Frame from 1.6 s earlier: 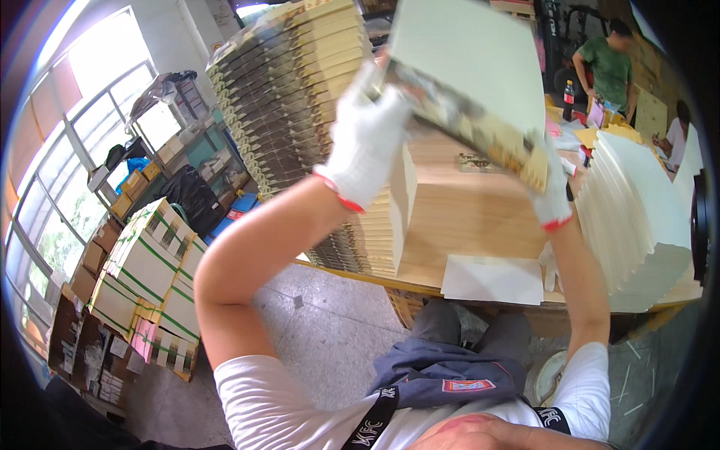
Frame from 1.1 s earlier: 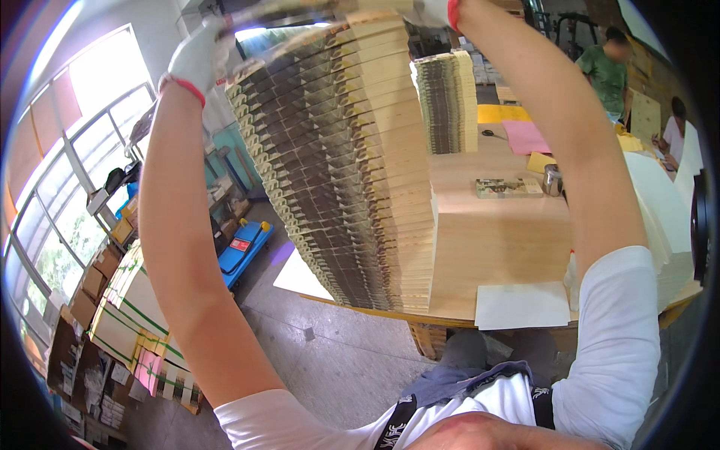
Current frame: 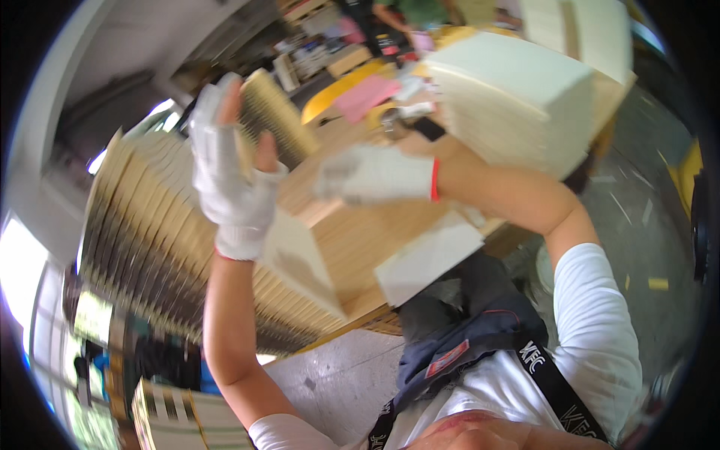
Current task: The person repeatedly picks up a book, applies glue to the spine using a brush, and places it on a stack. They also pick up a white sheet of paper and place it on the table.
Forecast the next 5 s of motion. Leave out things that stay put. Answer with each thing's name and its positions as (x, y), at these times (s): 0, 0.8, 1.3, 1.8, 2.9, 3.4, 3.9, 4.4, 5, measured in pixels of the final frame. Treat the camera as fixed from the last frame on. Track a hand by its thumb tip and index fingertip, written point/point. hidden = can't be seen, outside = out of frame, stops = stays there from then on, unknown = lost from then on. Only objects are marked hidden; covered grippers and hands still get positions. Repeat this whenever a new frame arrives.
white book block: (512, 65) (507, 67) (515, 70) (508, 64) (407, 219) (404, 223) stops
left hand: (261, 135)/(233, 84) (515, 105)/(524, 94) (512, 89)/(499, 69) (494, 71)/(500, 75) (369, 261)/(367, 260) (394, 293)/(373, 279) (395, 292)/(373, 278) (395, 292)/(372, 277) (395, 292)/(380, 274)
right hand: (315, 196)/(330, 195) (540, 202)/(539, 217) (549, 131)/(542, 102) (593, 103)/(577, 77) (451, 208)/(460, 203) (463, 246)/(468, 208) (461, 247)/(463, 207) stops

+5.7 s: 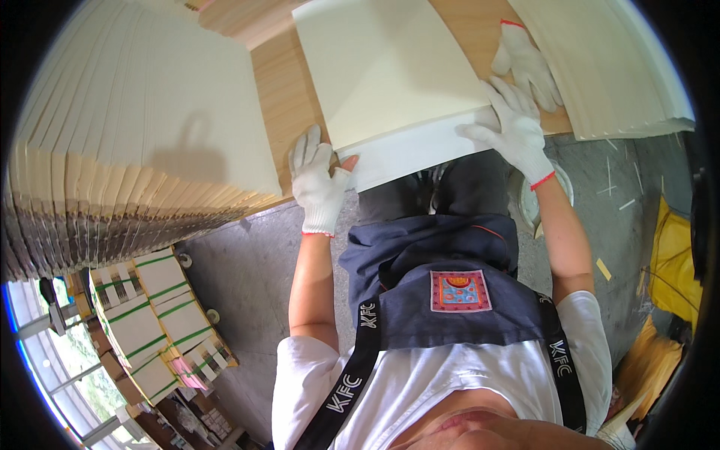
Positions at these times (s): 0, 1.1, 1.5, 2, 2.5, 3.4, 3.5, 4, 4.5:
printed paper spine wrap: (414, 148) (426, 144) (432, 141) (429, 134) (416, 124) (400, 113) (400, 114) (399, 115) (409, 117)
left hand: (352, 160)/(329, 146) (382, 176)/(376, 154) (393, 169)/(394, 161) (381, 144)/(379, 140) (379, 130)/(370, 127) (363, 124)/(344, 125) (364, 125)/(345, 125) (357, 121)/(355, 85) (359, 116)/(432, 107)
right hand: (467, 130)/(486, 81) (487, 112)/(501, 74) (491, 111)/(497, 77) (489, 106)/(487, 76) (451, 113)/(451, 108) (442, 96)/(454, 90) (443, 97)/(457, 93) (438, 94)/(454, 89) (478, 59)/(476, 49)

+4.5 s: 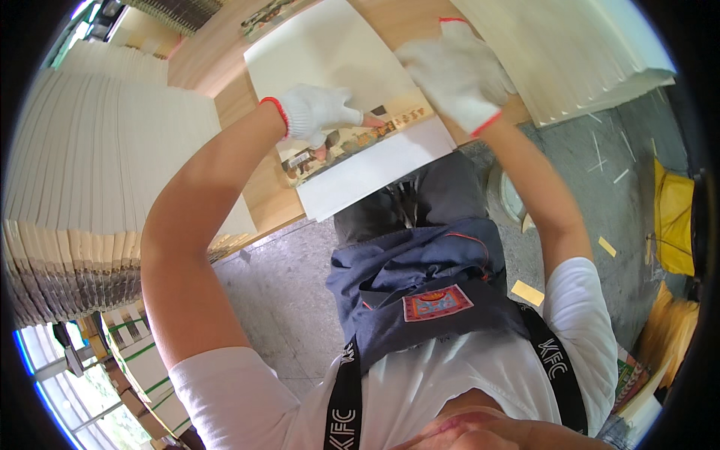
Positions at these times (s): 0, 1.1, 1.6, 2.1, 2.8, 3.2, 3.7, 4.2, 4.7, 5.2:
white book block: (332, 77) (332, 77) (332, 77) (340, 78) (319, 66) (290, 75) hidden hidden hidden hidden
printed paper spine wrap: (358, 141) (387, 126) (357, 139) (354, 137) (333, 117) (305, 136) hidden hidden hidden hidden
spare white glove with red cuff: (475, 56) (317, 186) (477, 70) (482, 84) stops
left hand: (312, 149)/(380, 126) (321, 136)/(382, 114) (317, 148)/(381, 117) (324, 188)/(332, 169) (275, 145)/(286, 135) (238, 154)/(244, 147) unknown
right hand: (418, 67)/(416, 56) (327, 177)/(309, 175) (438, 108)/(424, 88) (440, 111)/(408, 108) (378, 30)/(392, 59) (372, 61)/(358, 55) unknown

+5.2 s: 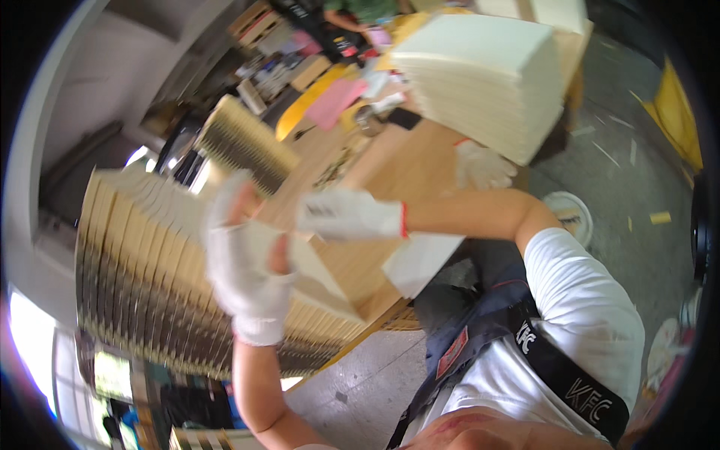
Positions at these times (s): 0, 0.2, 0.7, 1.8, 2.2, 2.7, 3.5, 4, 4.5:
white book block: (472, 43) (472, 43) (479, 40) (476, 43) (471, 46) (455, 61) (401, 213) stops
left hand: (284, 227)/(237, 181) (465, 144)/(436, 118) (516, 79)/(490, 68) (450, 34)/(467, 52) (452, 41)/(457, 46) (390, 64)/(393, 65) (376, 250)/(369, 254) (397, 286)/(382, 283) (410, 289)/(386, 281)
right hand: (300, 227)/(311, 231) (426, 245)/(435, 254) (501, 220)/(496, 231) (564, 116)/(556, 109) (534, 93)/(511, 73) (558, 64)/(545, 91) (436, 194)/(451, 193) (468, 212)/(464, 186) (467, 222)/(464, 190)

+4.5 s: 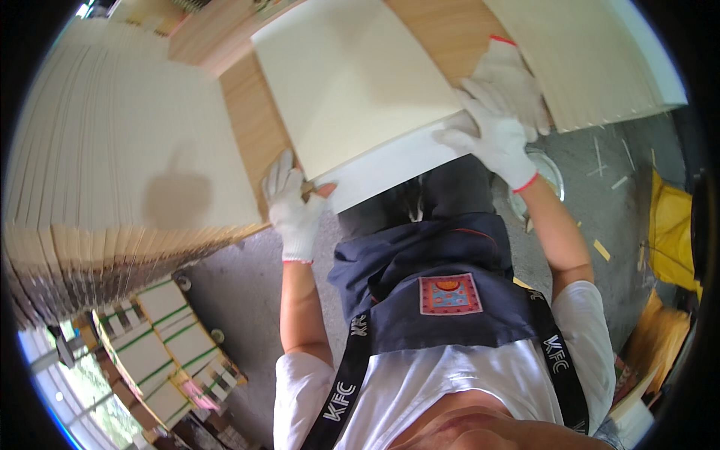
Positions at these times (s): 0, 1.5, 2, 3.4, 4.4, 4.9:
printed paper spine wrap: (394, 164) (394, 164) (395, 160) (379, 133) stops
left hand: (332, 187)/(303, 167) (332, 184)/(298, 155) (348, 196)/(336, 171) (342, 147)/(333, 147) (336, 147)/(320, 144) (337, 137)/(402, 113)
right hand: (445, 135)/(461, 91) (447, 128)/(463, 83) (453, 135)/(456, 92) (428, 108)/(428, 106) (423, 108)/(438, 101) (423, 98)/(432, 88)

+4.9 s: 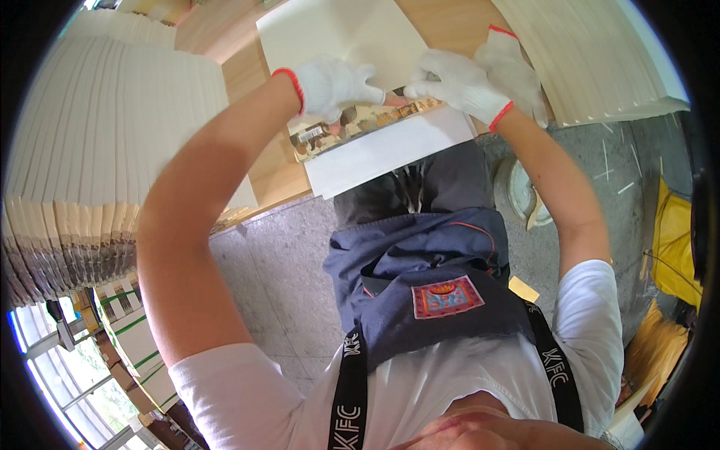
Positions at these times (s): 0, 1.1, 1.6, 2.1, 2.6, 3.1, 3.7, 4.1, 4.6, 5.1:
white book block: (343, 54) (343, 54) (343, 54) (334, 62) (327, 44) hidden hidden hidden hidden hidden
printed paper spine wrap: (369, 120) (385, 112) (391, 106) (364, 108) (359, 85) (76, 95) hidden hidden hidden hidden
spare white glove with red cuff: (513, 70) (314, 171) (496, 61) (518, 90) stops
left hand: (331, 126)/(396, 102) (336, 117)/(406, 92) (362, 109)/(395, 91) (313, 137)/(317, 133) (289, 113)/(294, 108) unknown
right hand: (417, 88)/(428, 78) (320, 163)/(306, 153) (472, 86)/(456, 61) (454, 93)/(432, 78) (400, 17)/(392, 33) unknown

